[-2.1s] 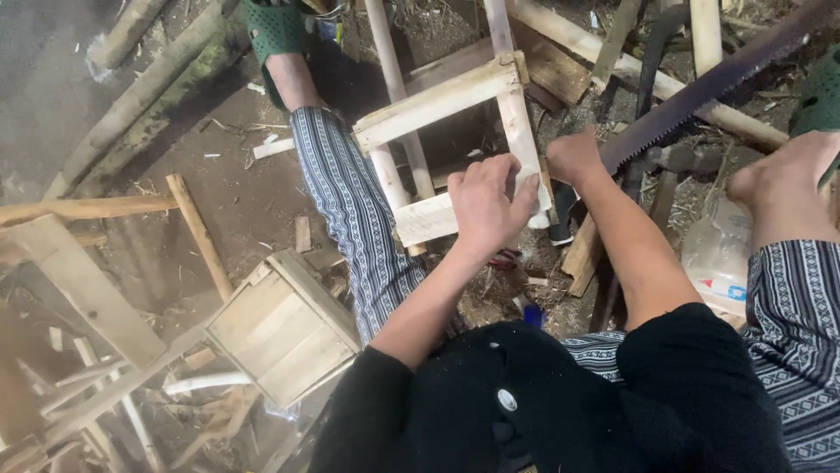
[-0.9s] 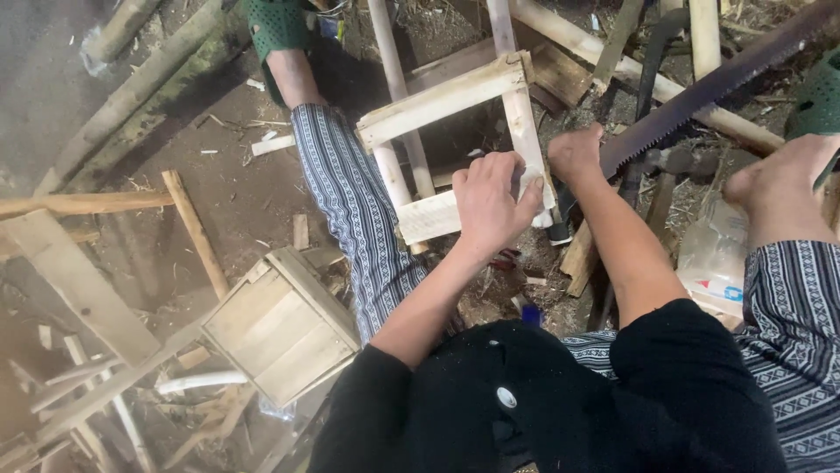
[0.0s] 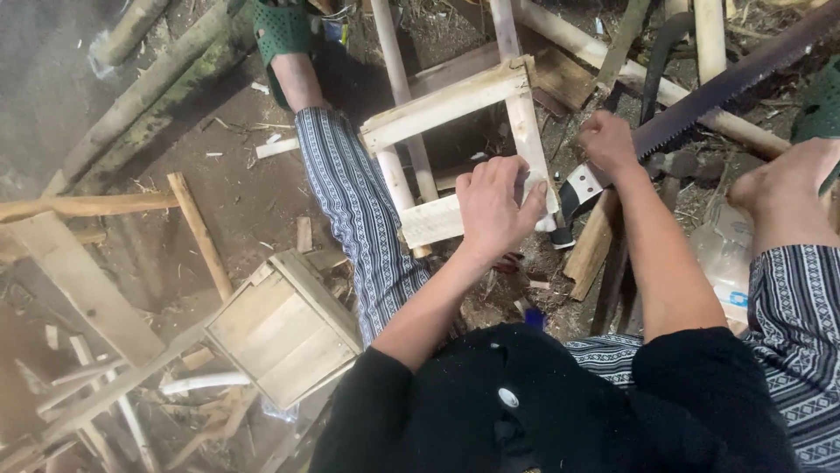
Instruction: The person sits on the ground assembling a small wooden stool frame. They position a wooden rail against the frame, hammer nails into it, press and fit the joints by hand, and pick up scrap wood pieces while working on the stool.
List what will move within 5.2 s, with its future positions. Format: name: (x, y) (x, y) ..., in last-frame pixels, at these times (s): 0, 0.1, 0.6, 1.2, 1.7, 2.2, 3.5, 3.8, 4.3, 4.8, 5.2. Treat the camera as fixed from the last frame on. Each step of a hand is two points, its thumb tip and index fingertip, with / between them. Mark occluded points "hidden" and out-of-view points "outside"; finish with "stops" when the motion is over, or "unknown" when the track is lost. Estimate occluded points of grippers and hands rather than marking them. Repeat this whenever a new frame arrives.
short dark wooden stick: (622, 42) (622, 42) (629, 37) (611, 70) (627, 246) (543, 285) (537, 269) (539, 263) (540, 244) (535, 267) (537, 258)
left hand: (543, 189)/(524, 172) (544, 190)/(525, 172) (542, 182)/(530, 167) (549, 178)/(541, 165) (548, 170)/(537, 160) (548, 175)/(536, 166) stops
right hand: (585, 133)/(582, 128) (587, 132)/(583, 124) (631, 98)/(627, 70) (620, 50)/(621, 34) (644, 173)/(664, 184) (547, 227)/(557, 221) (560, 206)/(561, 204) (541, 206)/(558, 199) (532, 194)/(563, 178) (528, 193)/(559, 184) (531, 202)/(551, 193)

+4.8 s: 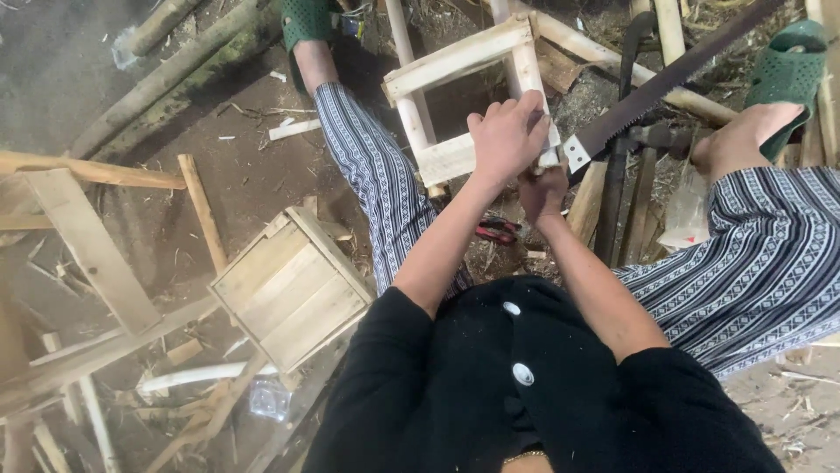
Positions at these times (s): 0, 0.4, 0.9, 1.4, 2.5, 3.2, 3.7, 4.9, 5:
right hand: (520, 154)/(546, 146) (522, 164)/(538, 159) (527, 165)/(549, 157) (540, 172)/(550, 164) (548, 107)/(548, 102) (546, 109)/(546, 103) (547, 104)/(546, 97) (667, 99)/(674, 81) (681, 127)/(682, 121)

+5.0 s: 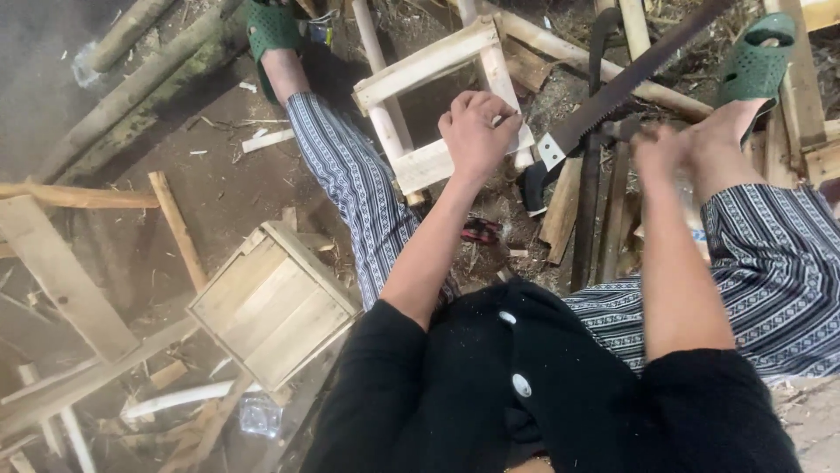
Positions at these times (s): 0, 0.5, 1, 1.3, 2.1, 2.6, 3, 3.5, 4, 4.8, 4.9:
hammer with wooden handle: (623, 150) (620, 151) (667, 120) (615, 91) (555, 107) (554, 110) (555, 109) (542, 120) (564, 104) (549, 122) (548, 120)
left hand: (518, 120)/(511, 121) (512, 121)/(507, 121) (513, 116)/(508, 117) (516, 117)/(509, 117) (514, 120)/(508, 119) (512, 120)/(506, 119) (511, 121)/(505, 121) (507, 131)/(502, 118) stops
right hand: (657, 122)/(657, 116) (620, 178)/(628, 175) (641, 146)/(647, 156) (612, 126)/(616, 112) (572, 134)/(571, 124) (565, 140)/(570, 126) (568, 138)/(571, 125) (554, 146)/(560, 134) (570, 134)/(570, 123) (560, 146)/(566, 135) (562, 144)/(568, 135)

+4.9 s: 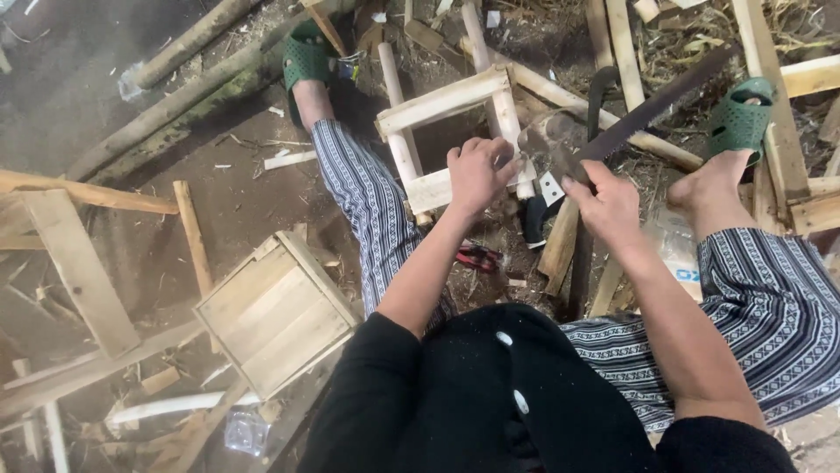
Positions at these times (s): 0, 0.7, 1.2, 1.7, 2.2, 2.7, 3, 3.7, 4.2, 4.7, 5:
hammer with wooden handle: (558, 152) (600, 154) (618, 206) (611, 208) stops
short dark wooden stick: hidden (505, 264) (505, 264) (505, 264) (521, 256) (516, 202) (517, 201) hidden hidden hidden hidden
left hand: (514, 167)/(506, 161) (521, 170)/(521, 153) stops
right hand: (567, 181)/(572, 174) (592, 182)/(608, 177) (613, 237)/(628, 226) (538, 251)/(552, 262) (530, 245)/(539, 236) (509, 212)/(528, 212) (510, 209)/(516, 201) (523, 200)/(524, 188) (515, 202)/(525, 193) (500, 211)/(501, 205) (496, 211)/(495, 208)

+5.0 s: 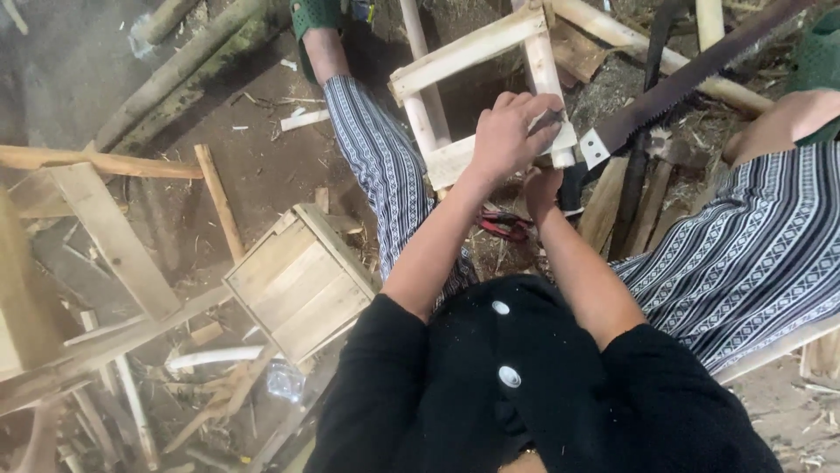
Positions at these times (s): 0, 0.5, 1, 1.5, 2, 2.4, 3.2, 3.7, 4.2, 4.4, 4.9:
small wooden stool frame: (482, 99) (473, 98) (480, 101) (476, 104) (470, 105) stops
hammer with wooden handle: (665, 168) (665, 168) (659, 172) (687, 172) (675, 119) (630, 129) (628, 121) (622, 116) (607, 133) (619, 126) (646, 111)
left hand: (553, 128)/(558, 109) (546, 127)/(548, 105) (545, 130)/(534, 105) (549, 129)/(528, 119) (550, 122)/(551, 102) (542, 128)/(545, 112) (544, 122)/(540, 114) stops
right hand: (527, 166)/(526, 163) (526, 172)/(534, 169) (632, 195)/(660, 194) (660, 179)/(675, 176) (664, 138)/(664, 145) (615, 140)/(616, 154) (617, 130)/(614, 150) (613, 128)/(608, 148) (603, 141)/(610, 140) (612, 137)/(616, 143) (636, 123)/(626, 131)

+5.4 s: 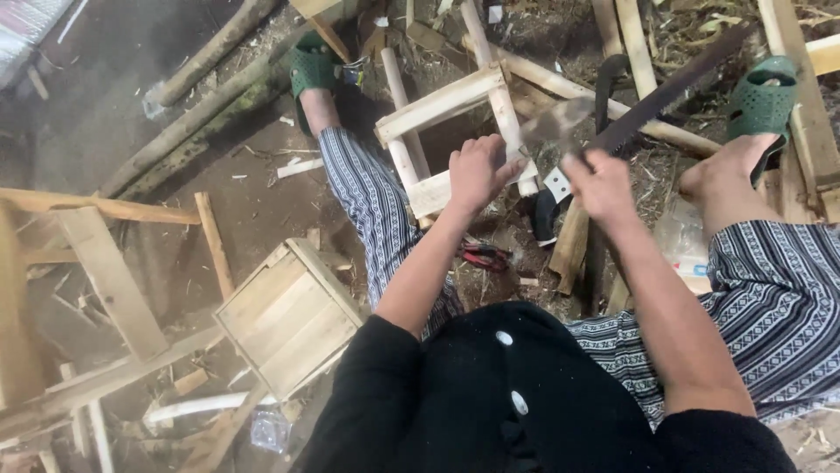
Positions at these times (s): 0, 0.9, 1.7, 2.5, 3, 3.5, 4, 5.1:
small wooden stool frame: (454, 142) (454, 142) (453, 141) (454, 146) (457, 144) (459, 145) (457, 140) (487, 154)
hammer with wooden handle: (566, 137) (548, 146) (530, 144) (517, 167) (514, 168) (525, 153) (662, 165) (627, 181)
left hand: (521, 164)/(502, 152) (514, 160)/(513, 155) (521, 157)/(515, 154) (521, 159)/(514, 157) (521, 158)/(515, 156) (521, 162)/(519, 155) (518, 162)/(519, 148) (462, 168)/(451, 139)
right hand: (567, 157)/(573, 179) (567, 169)/(576, 187) (563, 170)/(574, 169) (550, 178)/(574, 170) (556, 175)/(577, 173) (577, 165)/(585, 163) (652, 188)/(671, 193) (508, 229)/(511, 219)

